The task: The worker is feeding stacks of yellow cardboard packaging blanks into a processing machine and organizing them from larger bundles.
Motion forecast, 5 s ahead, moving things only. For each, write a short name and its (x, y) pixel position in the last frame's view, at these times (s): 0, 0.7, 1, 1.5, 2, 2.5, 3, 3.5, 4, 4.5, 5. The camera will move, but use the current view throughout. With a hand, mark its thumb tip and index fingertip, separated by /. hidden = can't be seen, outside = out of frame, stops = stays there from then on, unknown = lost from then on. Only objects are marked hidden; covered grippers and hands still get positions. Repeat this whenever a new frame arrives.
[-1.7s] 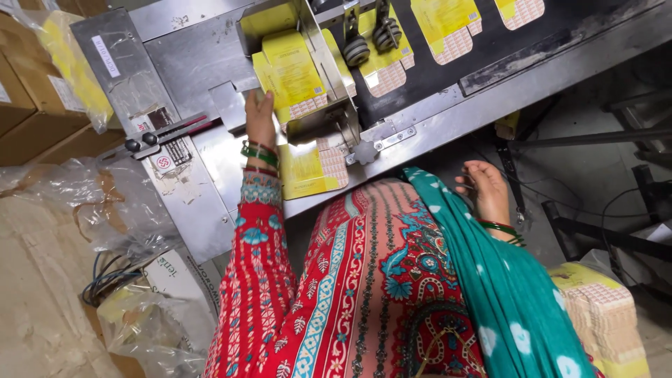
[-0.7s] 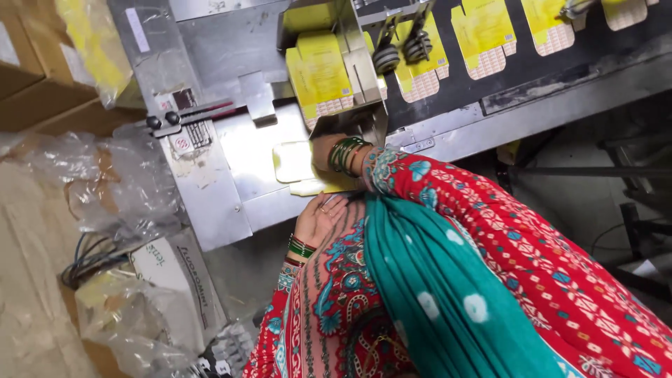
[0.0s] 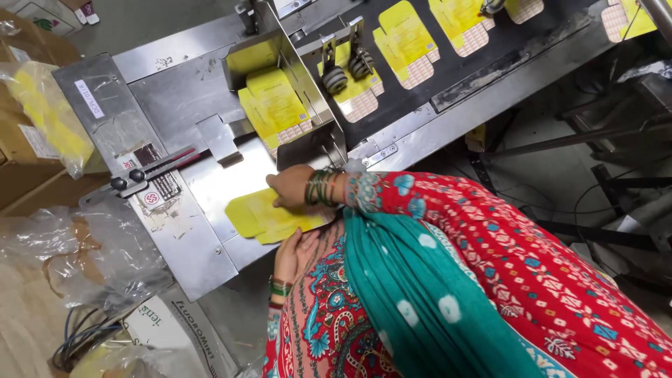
small stack of yellow carton blanks: (275, 213) (320, 171) (286, 110) (276, 81) (272, 91) (273, 93) (273, 92) (270, 89) (278, 83) (277, 83) (279, 75)
left hand: (295, 231)/(304, 225) (315, 207)/(303, 189) (283, 154)/(263, 137) (269, 112)/(255, 98) (268, 119)/(258, 114) (269, 113)/(269, 114) (274, 108)/(269, 112) (262, 105)/(256, 102) (259, 102)/(268, 109) (263, 107)/(276, 113) (248, 109)/(255, 111)
right hand: (276, 207)/(280, 186) (342, 176)/(335, 159) (371, 140)/(366, 114) (436, 139)/(436, 131) (433, 144)/(435, 133) (433, 149)/(434, 139) (434, 153)/(435, 144) (438, 161)/(437, 155) (431, 186)/(431, 181) (421, 204)/(423, 199) (432, 217)/(434, 212)

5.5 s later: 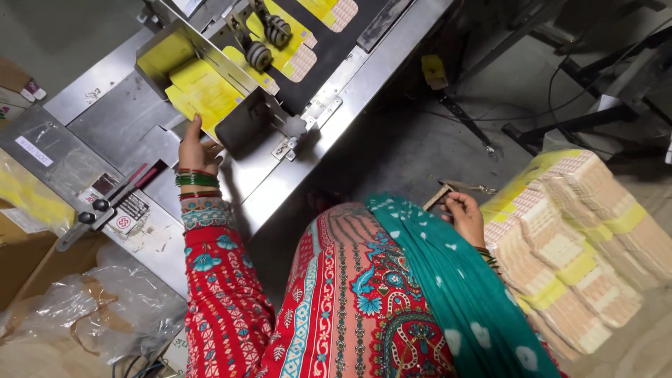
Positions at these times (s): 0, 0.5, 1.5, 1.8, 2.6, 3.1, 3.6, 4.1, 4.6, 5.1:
thick bundle of yellow carton blanks: hidden hidden hidden hidden (642, 283) (642, 283) (632, 276) (601, 280) (559, 319) (527, 319)
large clear plastic bag: (572, 242) (572, 242) (544, 247) (640, 291) (614, 286) (619, 284) (650, 287) (654, 285) (635, 291) (623, 298)
left hand: (196, 118)/(204, 122) (235, 126)/(192, 122) (506, 263)/(540, 242) (567, 347)/(618, 310) (528, 317)/(544, 334) (538, 318)/(554, 326) (543, 303)/(580, 306) (539, 304)/(579, 300) (539, 295)/(570, 295) (534, 288)/(553, 283)
right hand: (450, 200)/(450, 195) (468, 218)/(472, 213) (510, 307)/(500, 299) (600, 370)/(629, 350) (558, 281)/(577, 283) (545, 265)/(584, 264) (562, 260)/(605, 276) (550, 271)/(609, 300) (524, 319)/(547, 328) (515, 332)/(524, 326)

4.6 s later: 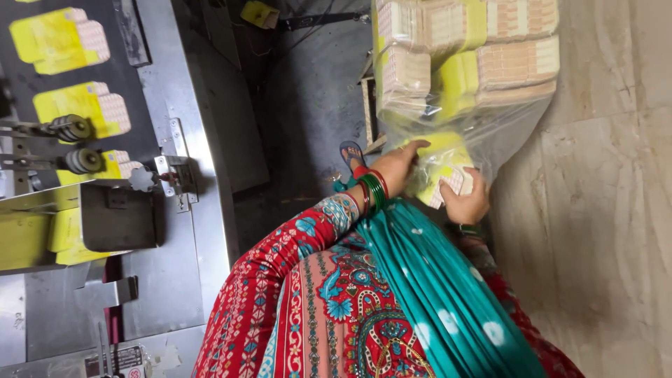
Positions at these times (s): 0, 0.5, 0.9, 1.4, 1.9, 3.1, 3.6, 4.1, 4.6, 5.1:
thick bundle of yellow carton blanks: (443, 168) (433, 186) (427, 176) (419, 209) (482, 216) (78, 264) (45, 266) (49, 259) outside (58, 264)
large clear plastic bag: (464, 89) (471, 113) (487, 112) (463, 101) (180, 148) stops
green rubber band: hidden hidden hidden hidden hidden (155, 223) (144, 227) (116, 202) (32, 247) (103, 216)
left hand: (409, 167)/(427, 144) (402, 165)/(410, 146) (401, 167)/(409, 150) (401, 184)/(409, 167) (405, 233)/(388, 178) (140, 265)/(139, 224) (125, 273)/(120, 226) (113, 258)/(127, 217) (99, 249)/(106, 205) (127, 254)/(126, 215)
right hand: (443, 181)/(464, 170) (453, 193)/(457, 181) (438, 178)/(436, 159) (547, 189)/(535, 164) (541, 174)/(513, 153) (119, 192)/(108, 196) (113, 200)/(104, 214) (57, 147)/(79, 155) outside (44, 177)/(58, 155)

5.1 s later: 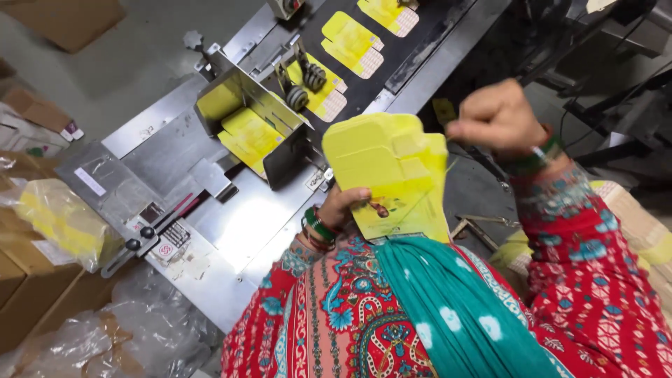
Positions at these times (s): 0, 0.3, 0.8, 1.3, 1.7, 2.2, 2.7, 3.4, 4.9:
thick bundle of yellow carton blanks: (391, 178) (383, 160) (401, 182) (342, 130) (354, 143) (340, 140) (322, 159) (260, 253) (278, 221)
green rubber band: (433, 181) (427, 203) (458, 177) (437, 187) (501, 177) hidden hidden hidden hidden
left hand: (368, 193)/(383, 169) (355, 167)/(377, 142) (361, 196)/(391, 142) (319, 147)/(339, 131) (345, 152)/(357, 141) (338, 161)/(341, 137) (336, 191)/(350, 192) (281, 275)/(270, 258) (303, 222)/(301, 213)
right hand: (451, 138)/(471, 138) (445, 182)/(453, 182) (491, 134)/(481, 139) (453, 206)/(467, 212) (507, 169)/(503, 183) (472, 154)/(471, 157) (362, 138)/(333, 134) (277, 249)/(250, 213) (294, 213)/(275, 201)

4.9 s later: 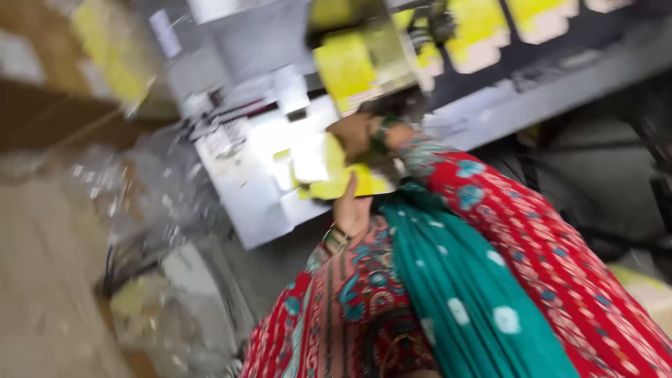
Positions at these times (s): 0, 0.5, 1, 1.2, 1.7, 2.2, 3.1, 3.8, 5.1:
thick bundle of yellow carton blanks: (334, 168) (295, 159) stops
small stack of yellow carton blanks: hidden (345, 165) (350, 167) (356, 161) (401, 159) (467, 200) (425, 181) (414, 124) (325, 46)
left hand: (351, 178)/(351, 168) (365, 177)/(365, 170) (360, 190)/(368, 177) (357, 191)/(368, 180) (376, 167)/(360, 134) (465, 112)/(481, 119) (368, 121)/(397, 114) (385, 137)/(382, 124) (309, 55)/(297, 39)
right hand: (347, 165)/(332, 144) (357, 157)/(332, 126) (356, 161)/(337, 132) (360, 155)/(344, 135) (396, 157)/(397, 125) (457, 175)/(428, 143) (430, 163)/(403, 156) (427, 122)/(418, 111) (516, 180)/(497, 182)

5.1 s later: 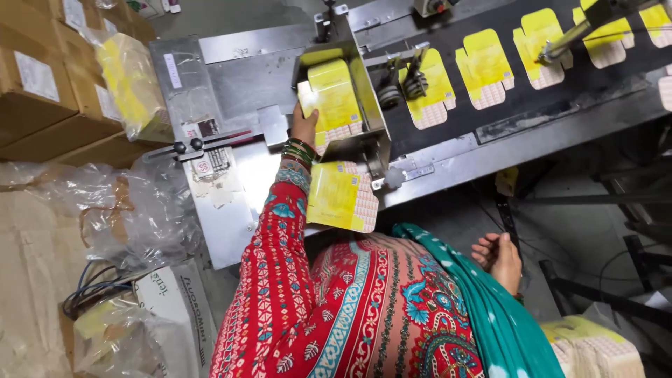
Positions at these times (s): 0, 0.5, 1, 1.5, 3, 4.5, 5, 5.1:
thick bundle of yellow carton blanks: (338, 196) (338, 196) (338, 196) (338, 196) (319, 205) (318, 206) (354, 182) (360, 183)
small stack of yellow carton blanks: (332, 103) (326, 109) (325, 112) (328, 115) (333, 131) stops
left hand: (317, 109)/(307, 95) (313, 112)/(298, 99) (313, 121)/(295, 117) (314, 135)/(291, 117) (343, 237)/(352, 236) (311, 236)/(319, 233) (320, 203)/(326, 181) (301, 192)/(326, 160)
right hand: (509, 235)/(491, 236) (496, 236)/(484, 238) (494, 241)/(485, 242) (486, 239)/(477, 240) (331, 216)/(327, 205) (325, 200)/(319, 175) (372, 175)/(369, 156) (382, 173)/(374, 150)

